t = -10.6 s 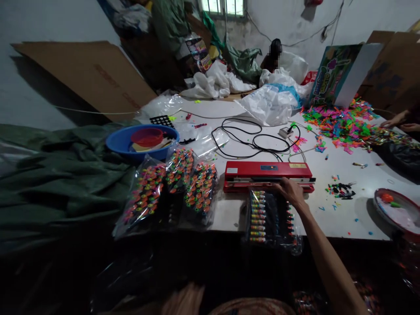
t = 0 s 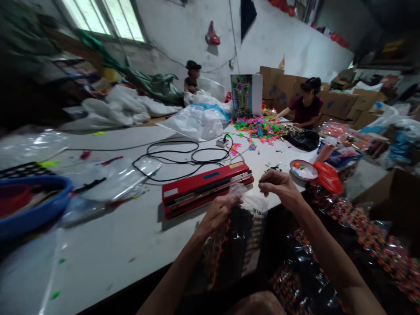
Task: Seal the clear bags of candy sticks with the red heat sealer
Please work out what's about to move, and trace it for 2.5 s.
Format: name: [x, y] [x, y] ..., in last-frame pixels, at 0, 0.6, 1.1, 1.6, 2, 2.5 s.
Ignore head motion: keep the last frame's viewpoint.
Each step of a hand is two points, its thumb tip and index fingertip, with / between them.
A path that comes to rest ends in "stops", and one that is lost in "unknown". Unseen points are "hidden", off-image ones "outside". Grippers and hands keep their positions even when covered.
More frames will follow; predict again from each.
clear bag of candy sticks: [231, 245] [218, 239] [227, 224] [228, 225] [227, 217] [230, 218]
left hand: [240, 196]/[242, 203] [206, 200]/[216, 200] [204, 194]/[209, 195] [197, 200]/[203, 207] [197, 200]/[197, 204] [182, 202]/[184, 201]
right hand: [258, 186]/[258, 182] [256, 211]/[249, 210] [237, 187]/[238, 190] [239, 180]/[240, 187] [239, 182]/[242, 185] [216, 186]/[226, 189]

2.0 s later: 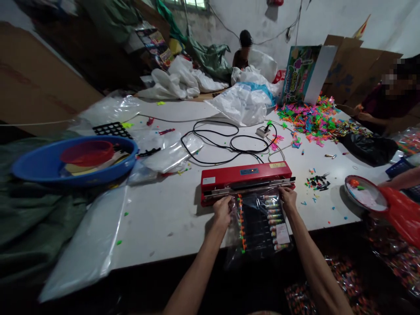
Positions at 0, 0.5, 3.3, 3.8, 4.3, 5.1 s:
clear bag of candy sticks: [260, 224] [119, 228] stops
clear bag of candy sticks: hidden hidden hidden hidden outside [271, 230]
left hand: [233, 195]/[231, 198] [219, 195]/[220, 193] unknown
right hand: [278, 186]/[280, 190] [254, 184]/[262, 190] unknown

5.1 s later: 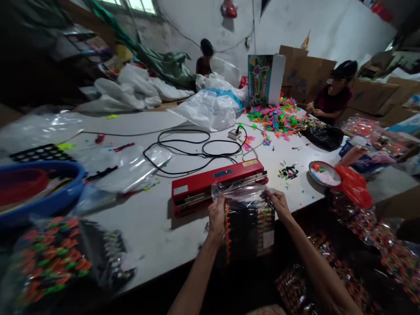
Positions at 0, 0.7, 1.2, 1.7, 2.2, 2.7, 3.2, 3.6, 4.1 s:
clear bag of candy sticks: [245, 223] [238, 228] [235, 228] [233, 228] [230, 221] stops
left hand: [226, 195]/[228, 204] [207, 198]/[210, 207] [210, 202]/[211, 209] [210, 204]/[210, 209] [208, 205]/[208, 207] [208, 195]/[210, 197] stops
right hand: [267, 191]/[265, 197] [254, 181]/[255, 188] [254, 185]/[256, 189] [249, 188]/[251, 191] [237, 182]/[242, 183] [226, 188]/[236, 191] stops

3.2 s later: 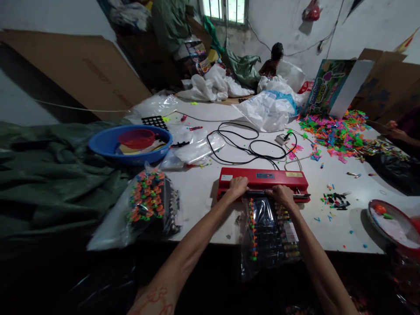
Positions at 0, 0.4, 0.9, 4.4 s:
right hand: [266, 189]/[273, 195] [266, 190]/[274, 196] [267, 190]/[273, 195] outside

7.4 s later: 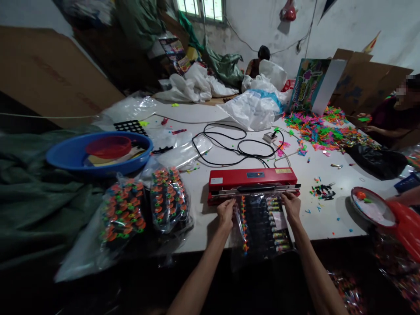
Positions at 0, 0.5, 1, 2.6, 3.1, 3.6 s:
clear bag of candy sticks: [262, 227] [262, 225] [262, 225] [340, 197] stops
left hand: [237, 196]/[236, 201] [234, 191]/[233, 194] [241, 188]/[242, 195] [306, 253]/[300, 244] [306, 271]/[296, 264] [329, 297]/[323, 290]
right hand: [281, 189]/[281, 191] [258, 190]/[266, 195] [259, 191]/[266, 195] unknown

